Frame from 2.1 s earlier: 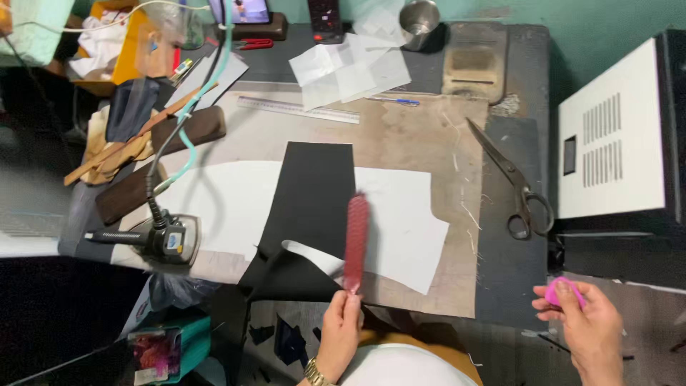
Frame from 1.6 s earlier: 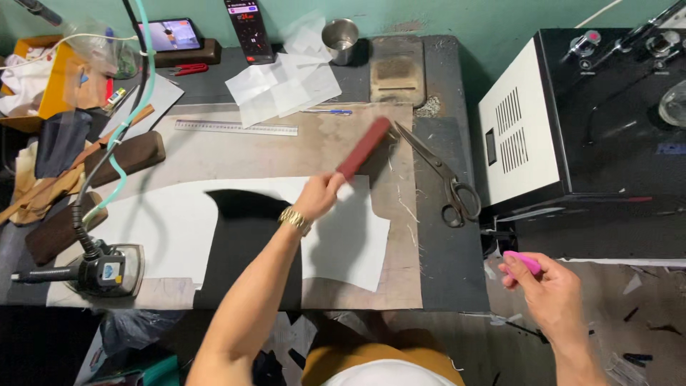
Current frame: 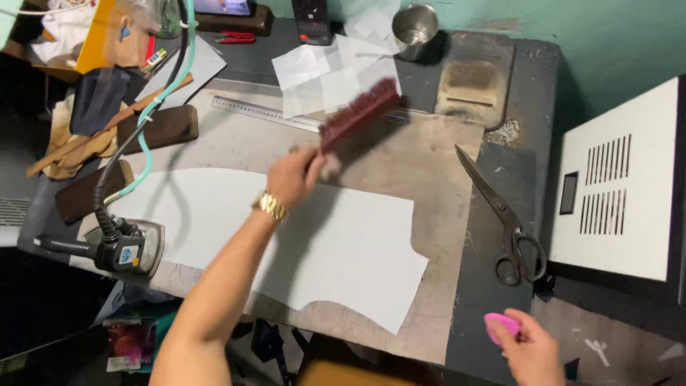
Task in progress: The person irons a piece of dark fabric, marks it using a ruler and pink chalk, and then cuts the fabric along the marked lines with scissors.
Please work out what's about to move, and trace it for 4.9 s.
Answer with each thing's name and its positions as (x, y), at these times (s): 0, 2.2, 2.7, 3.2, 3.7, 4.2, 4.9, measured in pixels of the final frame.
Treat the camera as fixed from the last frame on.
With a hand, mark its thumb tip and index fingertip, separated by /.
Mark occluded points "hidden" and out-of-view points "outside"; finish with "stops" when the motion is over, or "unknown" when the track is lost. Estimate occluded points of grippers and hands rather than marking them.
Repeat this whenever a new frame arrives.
red hand brush: (356, 122) hidden (326, 109) stops
pink triangular chalk: (502, 326) hidden (472, 320) stops
black fabric piece: hidden (282, 308) (262, 374) outside outside (208, 358) (303, 226)
left hand: (324, 164)/(321, 161) (280, 328)/(280, 321) outside outside outside outside (274, 150)/(274, 138)

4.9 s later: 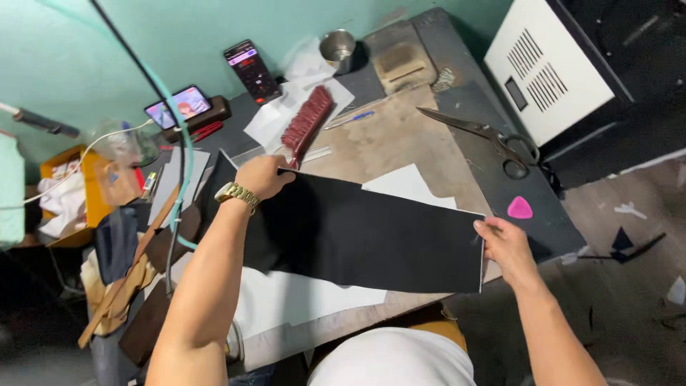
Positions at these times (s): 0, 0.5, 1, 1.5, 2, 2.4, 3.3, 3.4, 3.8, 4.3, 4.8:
steam iron with black handle: (232, 345) (232, 345) (232, 345) (232, 345) (232, 345) (232, 345) (232, 345) (232, 345) (209, 349) (304, 298) (254, 302)
dark brown rectangular weight: (145, 327) (145, 327) (145, 327) (145, 327) (145, 327) (145, 327) (145, 327) (145, 327) (167, 307) (230, 334) (177, 330)
left hand: (291, 176)/(285, 169) (316, 195)/(315, 179) (403, 311)/(403, 301) (400, 325)/(399, 328) outside outside (94, 382)/(106, 377) (111, 356)/(117, 354) (170, 322)/(162, 303) (232, 348)/(223, 328) (181, 348)/(168, 332)
right hand: (474, 224)/(482, 221) (482, 234)/(499, 224) (489, 230)/(500, 221) (405, 325)/(398, 321) (387, 263)/(383, 250) (292, 272)/(288, 268) (209, 310)/(210, 305) (170, 376)/(169, 360) outside/(185, 365) (255, 317)/(280, 308) (209, 329)/(235, 310)

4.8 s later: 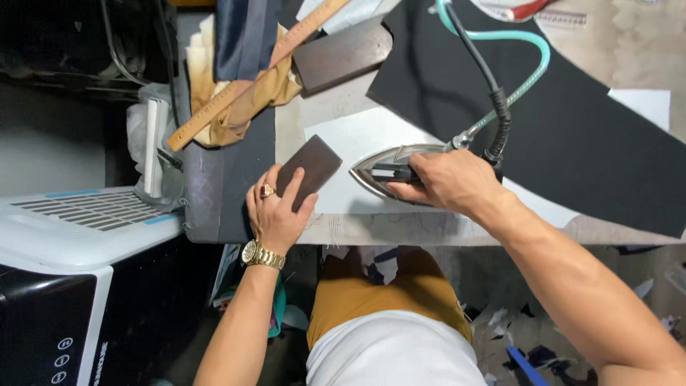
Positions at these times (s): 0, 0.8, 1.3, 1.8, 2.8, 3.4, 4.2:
steam iron with black handle: (416, 175) (433, 201) (427, 204) (421, 208) stops
dark brown rectangular weight: (307, 172) (307, 171) (306, 170) (289, 179) (289, 179) hidden hidden
large tailor's scissors: outside outside outside outside outside (660, 317) (647, 292)
left hand: (315, 194)/(302, 171) (307, 191)/(301, 172) (309, 191)/(302, 171) (437, 251)/(433, 254) outside outside outside
right hand: (393, 188)/(425, 177) (408, 221)/(443, 214) (409, 231)/(430, 207) outside outside (672, 369)/(626, 350) (645, 335)/(607, 324)

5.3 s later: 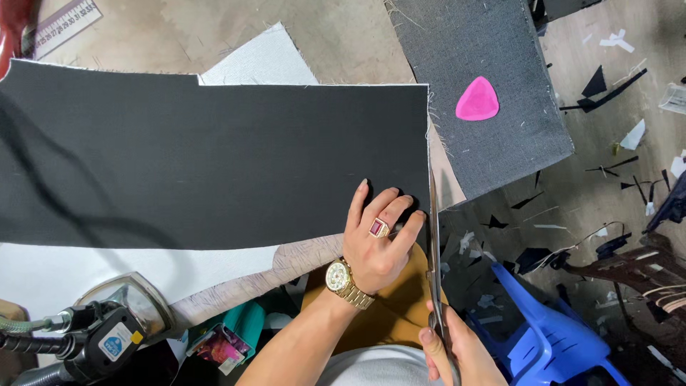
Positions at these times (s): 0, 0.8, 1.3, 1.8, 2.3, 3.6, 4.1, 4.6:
large tailor's scissors: (436, 273) (439, 273) (433, 260) (439, 254) (438, 248) (437, 225) (503, 261) (583, 272)
left hand: (398, 217)/(420, 216) (398, 217)/(421, 213) (417, 216)/(429, 217) (405, 218)/(424, 218) (404, 219)/(422, 218) (412, 243)/(421, 221) (436, 176)/(439, 142) (483, 326)/(482, 308)
right hand: (422, 327)/(420, 308) (426, 331)/(422, 314) (443, 295)/(419, 297) (418, 310)/(421, 283) (421, 310)/(420, 289) (411, 277)/(409, 266) (475, 299)/(463, 283) (518, 319)/(531, 294)

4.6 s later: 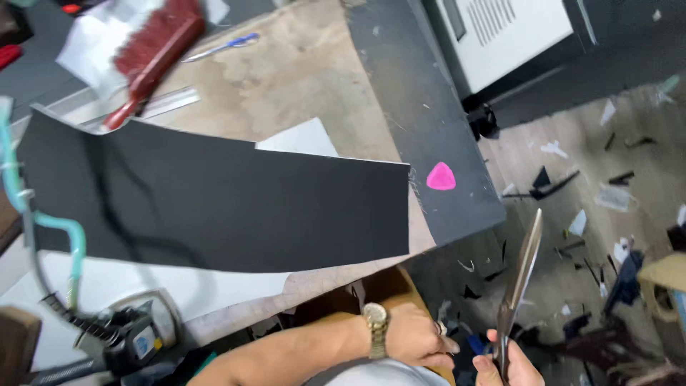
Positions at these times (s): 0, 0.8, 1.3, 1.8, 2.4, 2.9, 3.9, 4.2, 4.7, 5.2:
black fabric piece: (214, 204) (214, 204) (229, 200) (216, 223) (222, 225) (207, 229) (200, 236) (192, 234) stops
large tailor's scissors: (512, 300) (365, 77) (375, 81) stops
metal ruler: (145, 109) (145, 109) (145, 109) (145, 109) (145, 109) (145, 109) (145, 109) (165, 117) (183, 108) (244, 216)
left hand: (446, 350)/(446, 338) (266, 262)/(266, 243) (95, 111)/(105, 106) (193, 152)/(191, 132) (127, 172)/(130, 163) (80, 160)/(78, 167) (173, 166)/(187, 164) (199, 115)/(200, 123) (249, 100)/(244, 107) (329, 243)/(335, 241)
right hand: (476, 353)/(486, 334) (399, 111)/(393, 89) (379, 161)/(388, 138) (391, 209)/(397, 203) (387, 210)/(406, 187) (363, 235)/(392, 208) (350, 236)/(353, 215) (413, 203)/(416, 187) (442, 193)/(454, 162) (441, 183)/(445, 188)

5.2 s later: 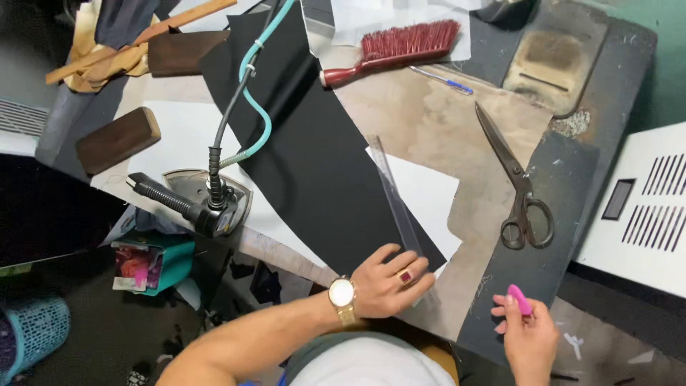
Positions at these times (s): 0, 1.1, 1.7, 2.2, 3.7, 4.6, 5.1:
pink triangular chalk: (520, 299) (453, 296) stops
metal ruler: (399, 212) (393, 195) (393, 189) (392, 190) stops
left hand: (426, 277)/(428, 278) (394, 207)/(375, 177) stops
right hand: (505, 298)/(503, 303) (451, 300)/(445, 293) stops

